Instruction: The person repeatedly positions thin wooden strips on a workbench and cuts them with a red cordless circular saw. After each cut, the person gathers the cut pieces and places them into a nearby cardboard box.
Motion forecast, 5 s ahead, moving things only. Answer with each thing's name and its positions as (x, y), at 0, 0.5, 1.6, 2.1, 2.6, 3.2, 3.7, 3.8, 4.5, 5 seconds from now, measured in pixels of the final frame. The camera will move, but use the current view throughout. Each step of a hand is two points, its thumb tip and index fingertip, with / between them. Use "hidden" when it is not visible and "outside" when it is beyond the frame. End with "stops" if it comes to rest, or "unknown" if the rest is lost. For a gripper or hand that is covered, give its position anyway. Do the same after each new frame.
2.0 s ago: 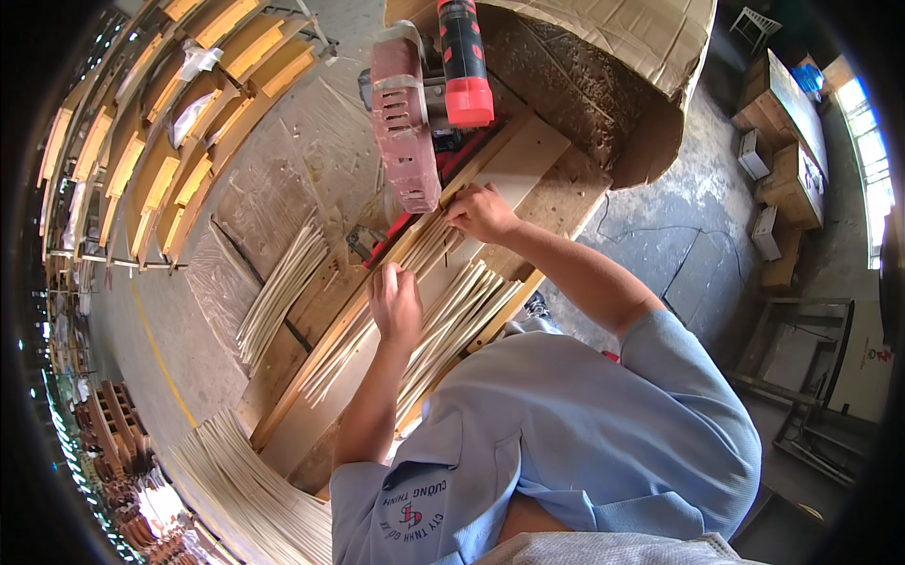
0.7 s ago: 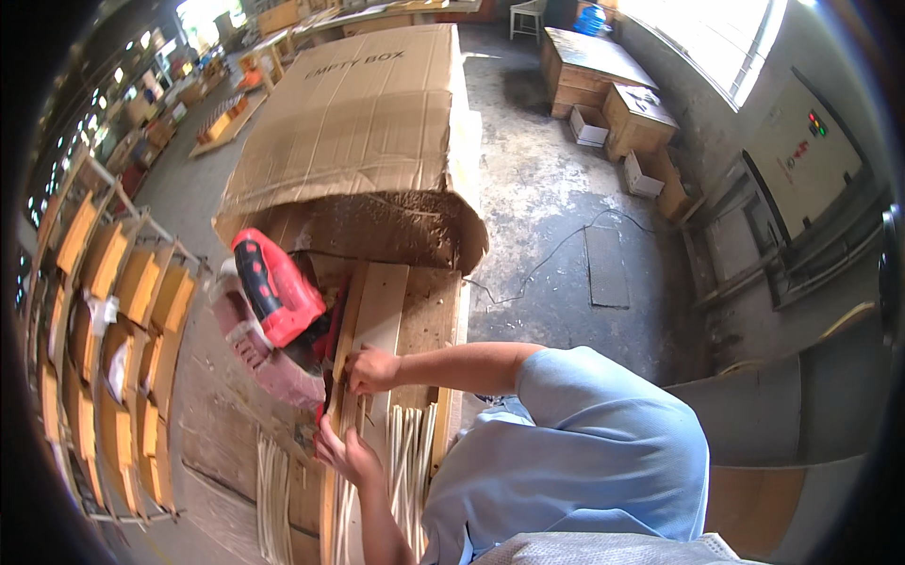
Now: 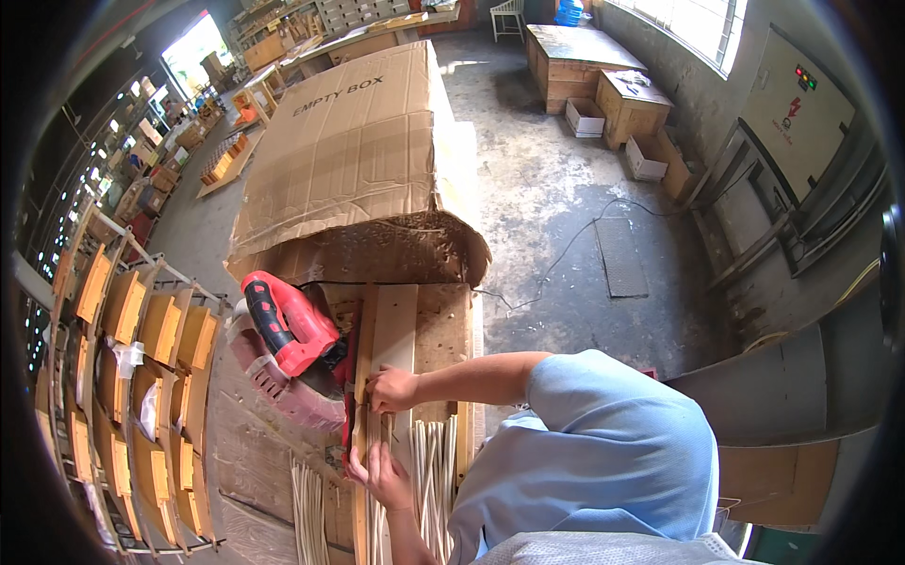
bunch of thin wooden strips: (376, 506) (379, 504) (382, 507) (383, 492) (379, 487) (381, 487) (380, 496) (389, 500) (378, 496) (377, 498)
left hand: (387, 457)/(385, 445) (394, 460)/(384, 443) (410, 445)/(393, 432) (397, 437)/(382, 420) (393, 438)/(382, 422) (393, 436)/(381, 416) (384, 424)/(356, 420) (392, 434)/(363, 425) (396, 455)/(381, 438) (398, 456)/(385, 439)
right hand: (382, 417)/(376, 415) (383, 414)/(381, 412) (386, 379)/(377, 379) (385, 380)/(376, 378) (388, 382)/(377, 379) (399, 375)/(393, 378) (397, 373)/(389, 370) (399, 384)/(392, 379) (392, 408)/(389, 403) (394, 405)/(388, 401)

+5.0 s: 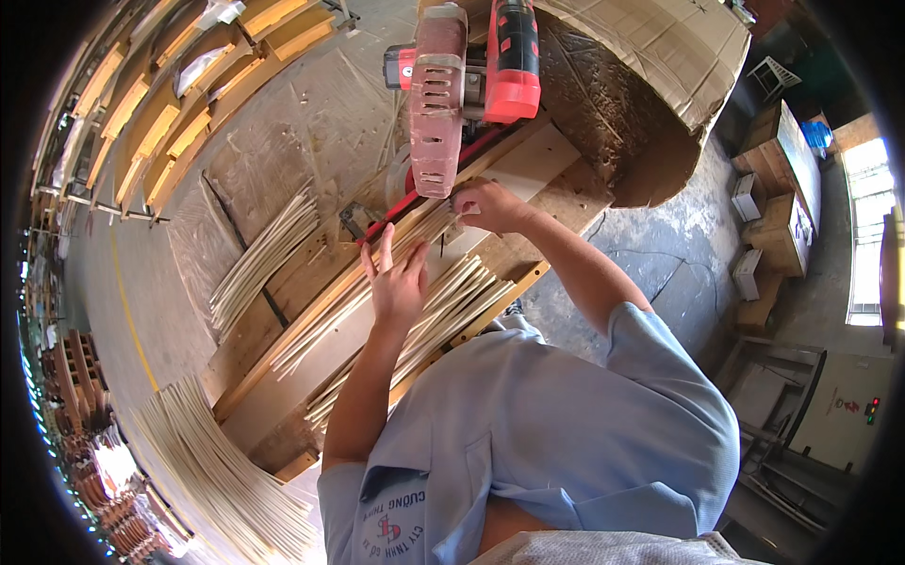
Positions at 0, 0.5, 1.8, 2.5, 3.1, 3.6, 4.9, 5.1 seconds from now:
red circular miter saw: (464, 82) (464, 82) (464, 82) (464, 82) (464, 82) (464, 82) (435, 92) (451, 85)
bunch of thin wooden strips: (361, 288) (359, 294) (359, 296) (359, 297) (361, 297) (352, 297) (341, 307) (357, 290)
left hand: (419, 267)/(426, 243) (419, 267)/(425, 245) (422, 266)/(427, 245) (424, 267)/(427, 248) (424, 269)/(429, 248) (417, 259)/(426, 241) (408, 254)/(419, 237) (408, 252)/(421, 235)
right hand: (460, 222)/(458, 213) (454, 228)/(450, 220) (452, 225)/(455, 220) (455, 237)/(448, 223) (462, 244)/(459, 236) (447, 234)/(441, 219) (462, 21)/(481, 2) (461, 15)/(461, 15)

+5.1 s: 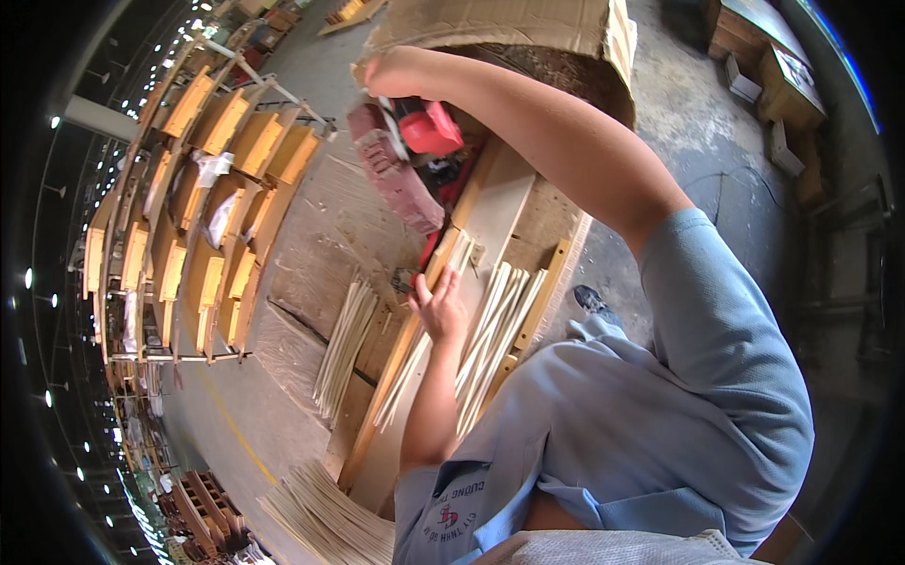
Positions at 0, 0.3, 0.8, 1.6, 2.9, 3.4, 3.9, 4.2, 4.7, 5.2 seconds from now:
red circular miter saw: (403, 148) (399, 158) (408, 183) (422, 173) (421, 177) (424, 180) (425, 183) (428, 185) (400, 157) (395, 153)
bunch of thin wooden strips: (423, 339) (418, 344) (416, 350) (416, 356) (415, 352) (415, 351) stops
left hand: (451, 291)/(454, 272) (447, 293)/(450, 274) (447, 296)/(451, 277) (448, 293)/(450, 281) (449, 287)/(436, 270) (452, 284)/(437, 266) (453, 284)/(443, 267) (455, 284)/(446, 268) stops
right hand: (368, 100)/(372, 97) (372, 97)/(366, 94) (411, 170)/(404, 163) (434, 219)/(421, 202) (450, 236)/(429, 216) (452, 238)/(434, 220) (456, 245)/(439, 227) (460, 252)/(441, 233) (385, 131)/(407, 87) (462, 254)/(459, 263)

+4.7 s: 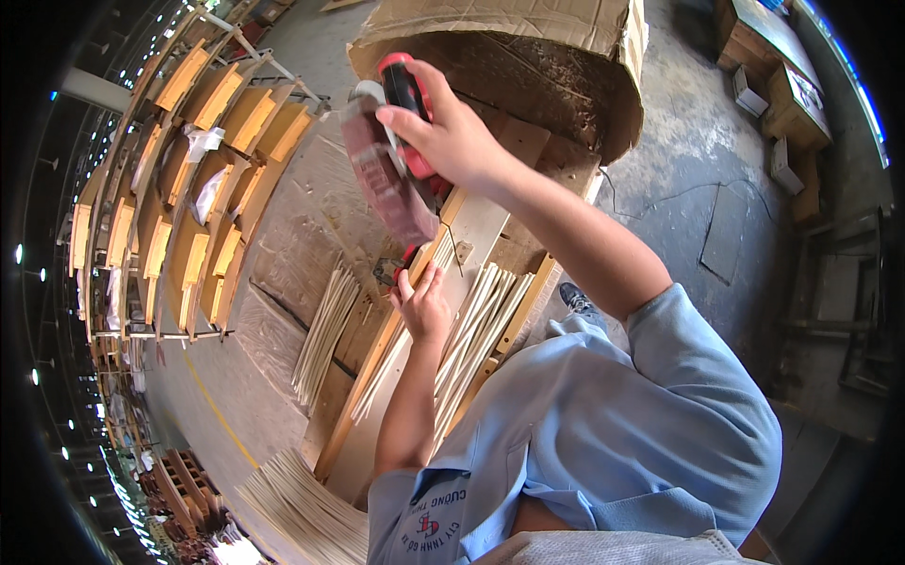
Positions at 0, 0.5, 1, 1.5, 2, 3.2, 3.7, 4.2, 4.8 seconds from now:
bunch of thin wooden strips: (399, 336) (399, 338) (389, 359) (326, 357) (318, 336) hidden hidden hidden hidden
left hand: (434, 289)/(439, 269) (438, 282)/(439, 265) (424, 321)/(409, 295) (331, 358)/(322, 345) (322, 333)/(308, 320) (449, 360)/(441, 350) (445, 362)/(438, 354) stops
right hand: (378, 120)/(407, 72) (452, 249)/(449, 258) (412, 261)/(421, 268) (414, 305)/(425, 298) (471, 321)/(484, 307) (473, 335)/(470, 330) (461, 328)/(459, 324) (456, 331)/(454, 327) (454, 330)/(453, 325)

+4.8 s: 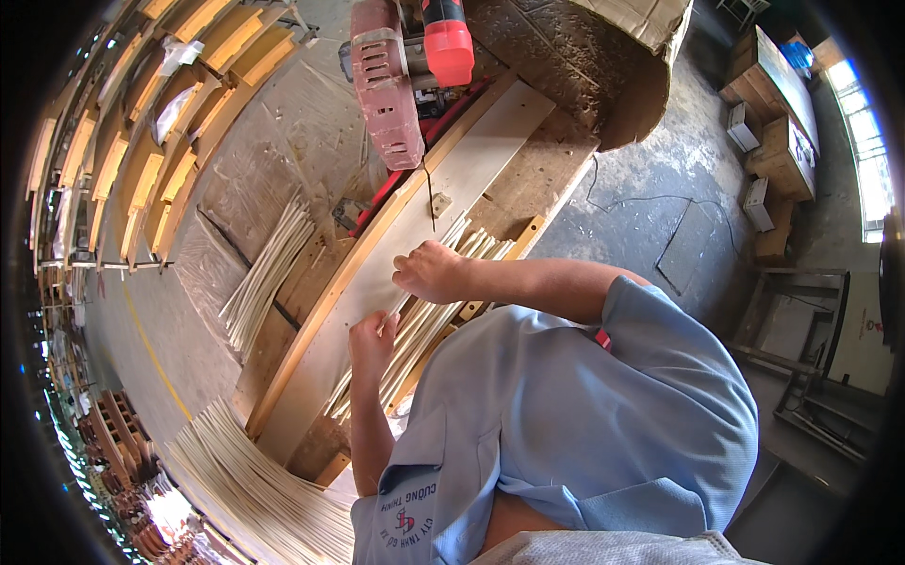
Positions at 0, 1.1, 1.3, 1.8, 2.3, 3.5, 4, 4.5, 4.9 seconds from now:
bunch of thin wooden strips: (394, 311) (394, 309) (397, 310) (400, 313) (399, 310) (246, 244) (265, 180) (260, 186) (257, 191)
left hand: (396, 315)/(388, 317) (400, 317)/(388, 315) (403, 318)/(391, 316) (408, 321)/(394, 321) (404, 324)/(390, 322) (354, 289)/(346, 298) (347, 289)/(342, 293) (338, 282)/(337, 285) (249, 420)/(240, 411)
right hand: (415, 287)/(414, 280) (435, 275)/(426, 269) (443, 281)/(432, 272) (448, 283)/(436, 274) (441, 287)/(432, 278) (361, 268)/(356, 258) (355, 258)/(358, 253) (351, 253)/(352, 248) (348, 257)/(349, 250)

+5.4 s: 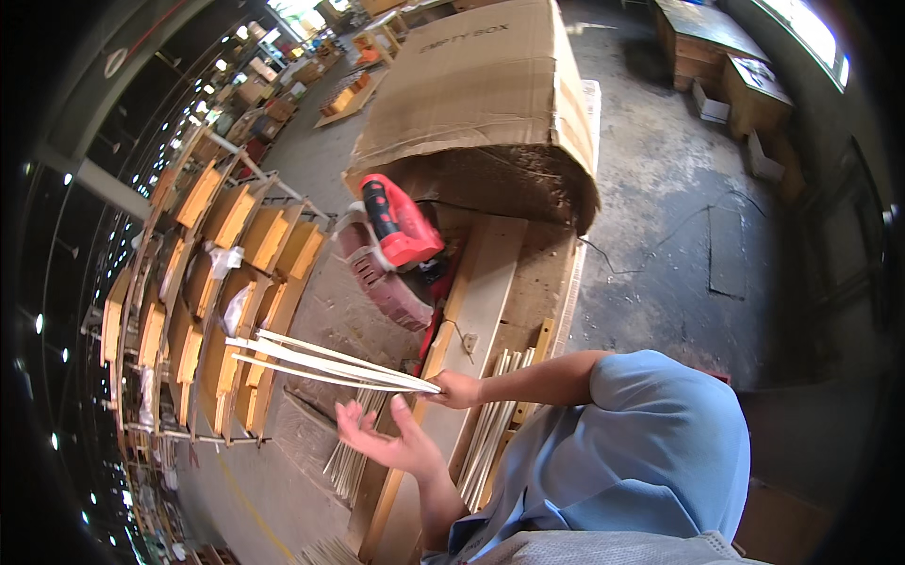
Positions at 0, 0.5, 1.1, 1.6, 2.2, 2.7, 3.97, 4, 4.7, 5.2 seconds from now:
bunch of thin wooden strips: (332, 366) (367, 437) (419, 433) (445, 440) (453, 394) (451, 401) (445, 402) (446, 402) (442, 401) (437, 409)
left hand: (395, 399)/(343, 400) (409, 402)/(410, 397) (431, 434)/(393, 434) (462, 432)/(447, 422) (448, 428)/(457, 439) (444, 422)/(459, 432) (439, 418)/(458, 434) (439, 418)/(458, 434) (436, 415)/(452, 430) (433, 417)/(430, 425)
right hand: (418, 402)/(418, 397) (434, 435)/(433, 425) (488, 378)/(490, 369) (495, 373)/(489, 359) (480, 395)/(457, 384) (470, 381)/(455, 370) (463, 374)/(456, 364) (463, 374)/(457, 363) (470, 383)/(453, 358) (469, 387)/(454, 359)

